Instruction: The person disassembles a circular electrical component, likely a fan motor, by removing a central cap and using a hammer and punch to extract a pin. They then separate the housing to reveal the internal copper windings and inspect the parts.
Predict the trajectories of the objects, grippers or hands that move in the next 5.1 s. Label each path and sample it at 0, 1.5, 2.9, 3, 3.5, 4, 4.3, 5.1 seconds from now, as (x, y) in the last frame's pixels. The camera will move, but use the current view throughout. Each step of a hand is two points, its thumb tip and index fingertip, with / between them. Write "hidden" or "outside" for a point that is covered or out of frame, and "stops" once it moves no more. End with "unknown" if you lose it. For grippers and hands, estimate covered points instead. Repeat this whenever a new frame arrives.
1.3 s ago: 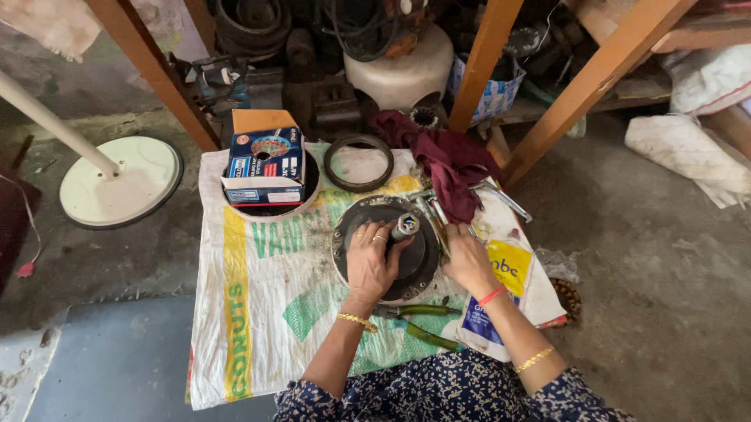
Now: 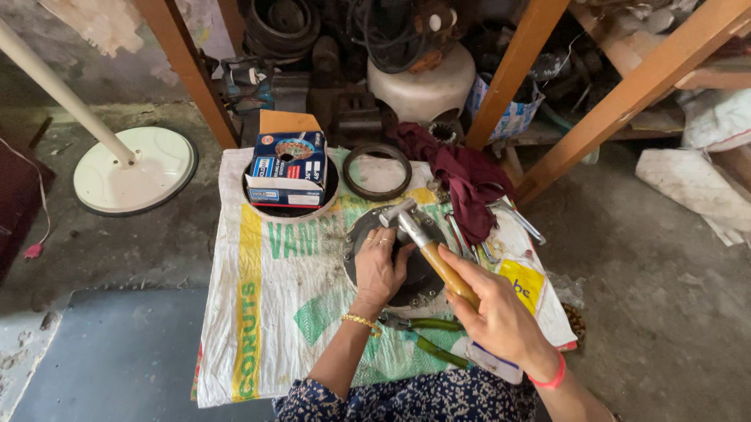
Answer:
wooden-handled hammer: (437, 258) (435, 244) (434, 245) (436, 235) (463, 237) (473, 222) (453, 239) (432, 239)
right hand: (448, 294)/(443, 245) (449, 282)/(442, 239) (441, 276)/(437, 233) (455, 277)/(450, 235) (469, 263)/(472, 230) (474, 251)/(485, 213) (469, 284)/(468, 240) (446, 275)/(441, 237)

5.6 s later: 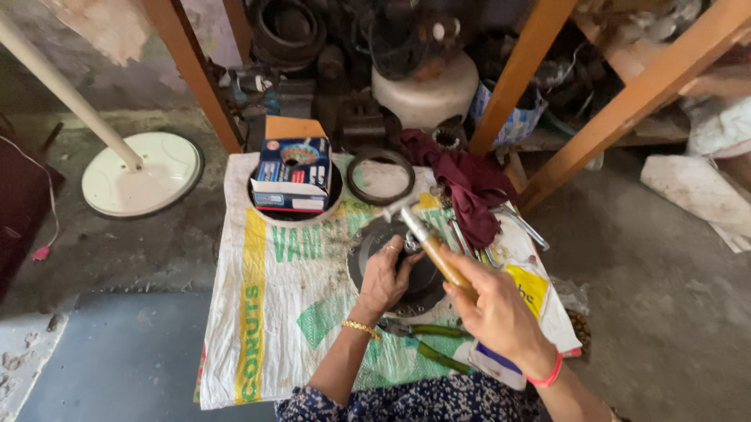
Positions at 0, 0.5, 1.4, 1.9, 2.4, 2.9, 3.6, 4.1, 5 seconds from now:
wooden-handled hammer: (435, 250) (471, 223) (438, 249) (438, 243) (466, 248) (469, 255) (474, 270) stops
short metal tube: (412, 243) (414, 238) (412, 243) (411, 235) (420, 249) (417, 254) (429, 243) (421, 208) (325, 265)
left hand: (415, 256)/(402, 253) (416, 253)/(402, 253) (417, 254)/(401, 253) (416, 253)/(403, 242) (423, 263)/(413, 246) (421, 264)/(416, 250) (429, 256)/(430, 240) (430, 222)/(430, 208) (367, 252)/(348, 257)
right hand: (447, 284)/(444, 248) (486, 276)/(495, 232) (448, 288)/(448, 249) (444, 279)/(444, 243) (474, 266)/(473, 237) (409, 242)/(412, 228) (458, 249)/(459, 232) (464, 253)/(464, 248) (432, 245)/(441, 239)

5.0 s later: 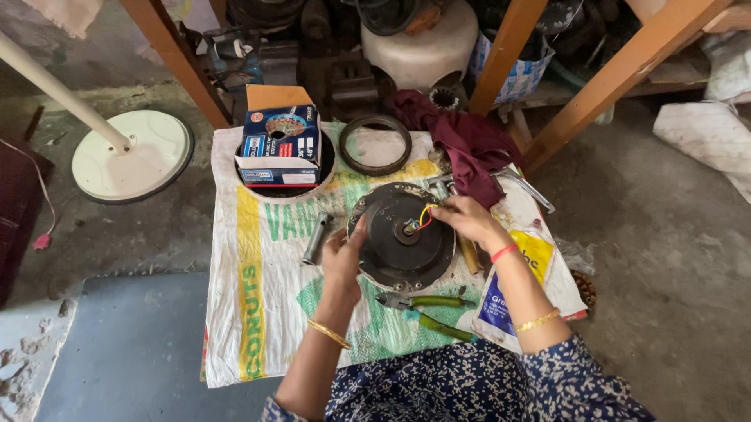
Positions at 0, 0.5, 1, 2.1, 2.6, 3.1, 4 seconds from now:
round fan motor housing with stator: (401, 237) (404, 234) (400, 221) (428, 212) (426, 221) (416, 233) (413, 242)
left hand: (365, 224)/(347, 230) (394, 238)/(362, 221) (404, 244)/(345, 215) (391, 225)/(394, 210) (384, 220)/(391, 201) (430, 173)/(423, 168) (432, 191)/(426, 183)
right hand: (433, 213)/(442, 205) (416, 238)/(425, 202) (417, 237)/(444, 183) (412, 259)/(436, 243) (438, 212)/(434, 186) (423, 226)/(428, 186) (414, 250)/(434, 186)

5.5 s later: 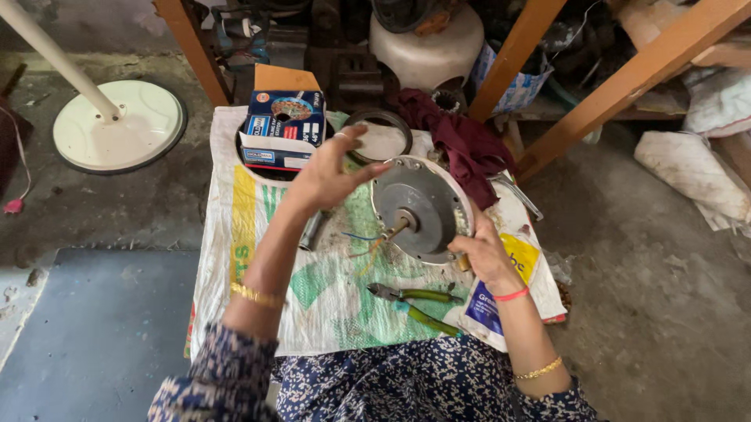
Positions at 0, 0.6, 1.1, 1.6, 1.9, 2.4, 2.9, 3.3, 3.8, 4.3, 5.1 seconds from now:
round fan motor housing with stator: (421, 210) (433, 208) (401, 231) (402, 228) (400, 229) (398, 228) (399, 227) (400, 230) (400, 232) (403, 234) (407, 231)
left hand: (382, 167)/(359, 128) (407, 184)/(402, 182) (379, 202)/(359, 214) (377, 203)/(362, 209) (357, 205)/(355, 210) (353, 205)/(353, 213) (352, 200)/(352, 204) (354, 205)/(354, 206) (354, 206)/(352, 207) (355, 209)/(344, 197) (412, 191)/(406, 194)
right hand: (453, 246)/(443, 199) (474, 231)/(467, 195) (447, 217)/(437, 203) (443, 211)/(437, 204) (448, 208)/(446, 200) (456, 210)/(452, 207) (459, 213)/(456, 203) (455, 214)/(449, 206) (454, 213)/(444, 223) (454, 215)/(442, 214) (455, 212)/(442, 203)

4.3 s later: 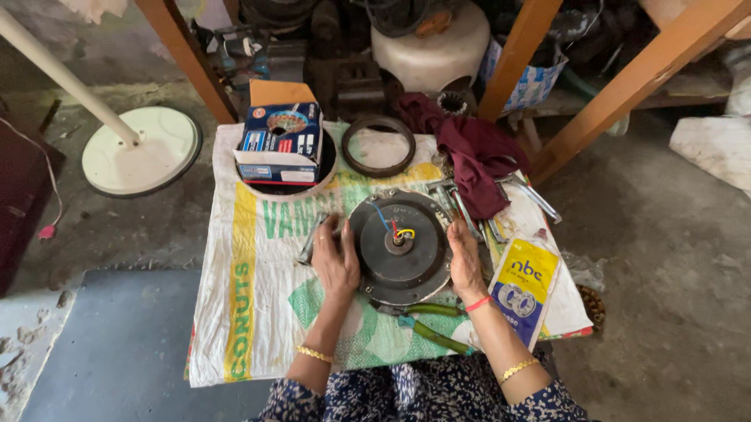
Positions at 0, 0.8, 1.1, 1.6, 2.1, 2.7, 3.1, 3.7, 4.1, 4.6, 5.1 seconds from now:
round fan motor housing with stator: (400, 247) (405, 244) (402, 246) (395, 245) (398, 243) (399, 242) (399, 245) (391, 213) (383, 200) (393, 229) (388, 232)
left hand: (347, 224)/(337, 213) (401, 204)/(395, 207) (397, 202)/(398, 203) (342, 244)/(331, 223) (435, 300)/(408, 238) (380, 293)/(402, 235) (375, 287)/(398, 240) (376, 235)/(375, 188) (356, 194)/(358, 179) (339, 208)/(360, 216) (332, 213)/(358, 224)
right hand: (453, 224)/(442, 223) (452, 223)/(440, 212) (447, 222)/(439, 208) (453, 220)/(437, 221) (456, 233)/(450, 223) (450, 199)/(432, 202) (443, 207)/(429, 200) (465, 163)/(444, 190) (436, 187)/(423, 176) (453, 196)/(438, 199) (445, 195)/(431, 200)

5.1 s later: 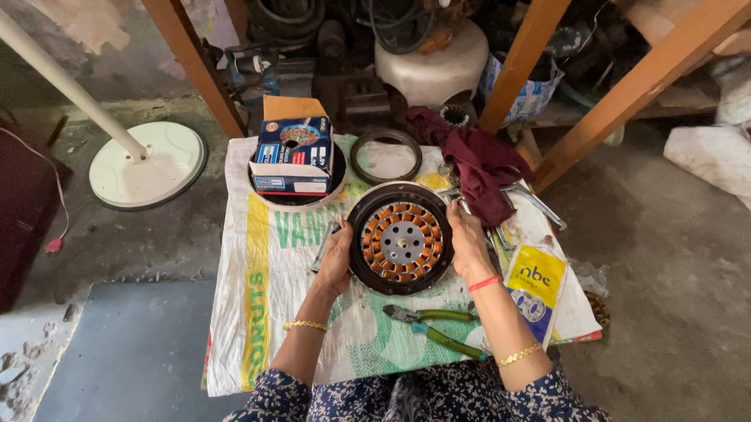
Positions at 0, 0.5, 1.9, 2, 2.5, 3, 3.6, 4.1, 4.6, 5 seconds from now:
dark metal rotor ring: (386, 157) (386, 157) (397, 141) (413, 140) (413, 187) (410, 215) (422, 213) (421, 217) (406, 242) (402, 243)
left hand: (344, 222)/(368, 233) (338, 231)/(359, 233) (341, 239)/(345, 232) (340, 239)/(347, 235) (334, 238)/(337, 230) (330, 229)/(334, 221) (384, 192)/(367, 192) (378, 208)/(367, 203) (365, 243)/(354, 230) (362, 249)/(349, 235)
right hand: (453, 203)/(439, 208) (448, 204)/(436, 206) (405, 141)/(410, 136) (419, 130)/(422, 131) (425, 219)/(441, 208) (399, 261)/(409, 244) (419, 262)/(429, 242) (461, 231)/(462, 218) (448, 247)/(454, 230) (444, 246)/(453, 227)

